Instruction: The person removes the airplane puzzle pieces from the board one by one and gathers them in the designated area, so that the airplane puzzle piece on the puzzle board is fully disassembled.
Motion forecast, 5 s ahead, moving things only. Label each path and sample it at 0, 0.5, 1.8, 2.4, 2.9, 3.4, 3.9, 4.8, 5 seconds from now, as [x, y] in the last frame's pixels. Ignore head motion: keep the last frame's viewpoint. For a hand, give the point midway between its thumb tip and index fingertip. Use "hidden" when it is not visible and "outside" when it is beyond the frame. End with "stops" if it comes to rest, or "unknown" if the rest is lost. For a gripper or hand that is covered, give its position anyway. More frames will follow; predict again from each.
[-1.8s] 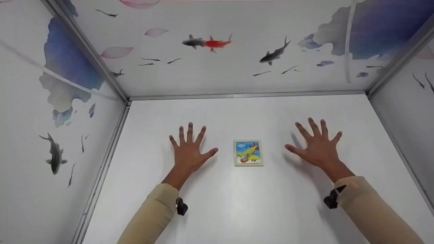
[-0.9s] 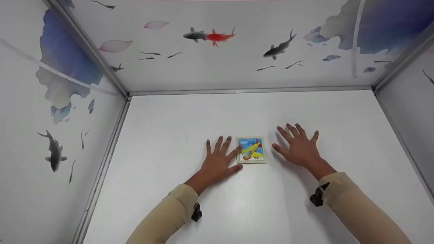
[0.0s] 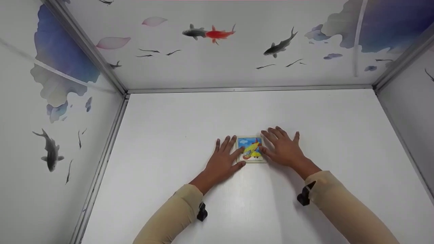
blue puzzle corner piece with cloud: [243, 142] [243, 142] [242, 142] [243, 142] [242, 142] [242, 143] [245, 141] [275, 140] [277, 140]
right hand: [264, 140] [254, 141] [246, 140] [246, 141] [245, 143] [244, 143] [248, 140] [278, 139] [280, 140]

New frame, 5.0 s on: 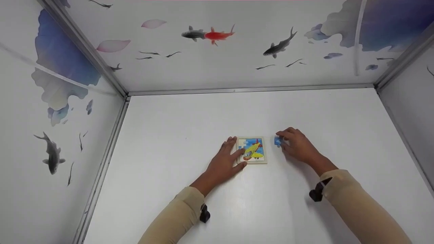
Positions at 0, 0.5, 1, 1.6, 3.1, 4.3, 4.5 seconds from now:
right hand: [281, 141] [282, 140] [282, 140] [272, 140] [252, 144] stops

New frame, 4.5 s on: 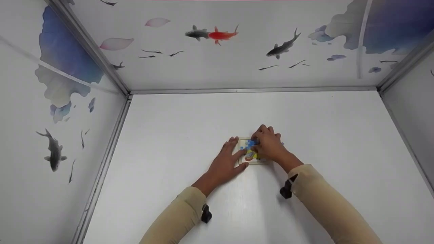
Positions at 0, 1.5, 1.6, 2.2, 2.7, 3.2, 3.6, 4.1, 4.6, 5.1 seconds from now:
blue sky puzzle edge piece: [252, 143] [252, 142] [252, 142] [253, 141] [263, 139] [283, 138] [290, 139] stops
right hand: [254, 145] [254, 144] [254, 144] [254, 141] [266, 140] [284, 138] [291, 139] stops

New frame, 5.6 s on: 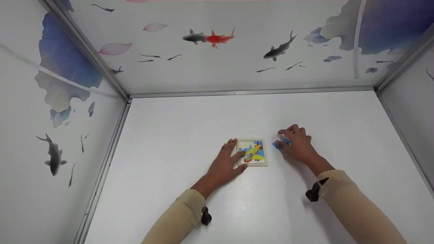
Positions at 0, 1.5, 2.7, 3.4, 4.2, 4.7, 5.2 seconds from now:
puzzle corner piece with red airplane tail: [259, 145] [259, 144] [258, 144] [257, 145] [263, 143] [280, 141] [297, 141]
right hand: [280, 139] [260, 145] [260, 145] [258, 146] [263, 145] [282, 142] [297, 141]

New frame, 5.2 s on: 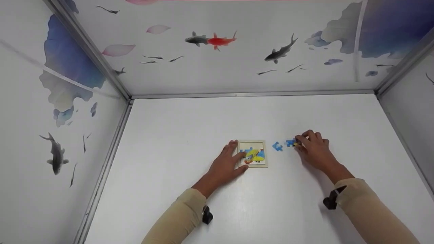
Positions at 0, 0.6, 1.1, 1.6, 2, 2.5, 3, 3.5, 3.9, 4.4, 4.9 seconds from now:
right hand: [298, 143] [303, 144] [303, 144] [302, 144] [291, 141] [268, 145] [252, 152] [247, 153] stops

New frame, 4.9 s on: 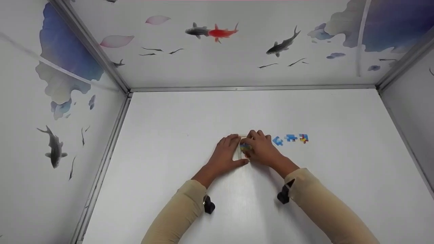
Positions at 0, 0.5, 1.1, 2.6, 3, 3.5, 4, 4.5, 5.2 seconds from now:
blue puzzle piece with yellow wing: [245, 147] [248, 147] [270, 147] [282, 153] [282, 153] [282, 153] [282, 153] [281, 152] hidden
right hand: [245, 147] [250, 147] [271, 149] [283, 155] [283, 155] [283, 154] [282, 154] [271, 151] [258, 149]

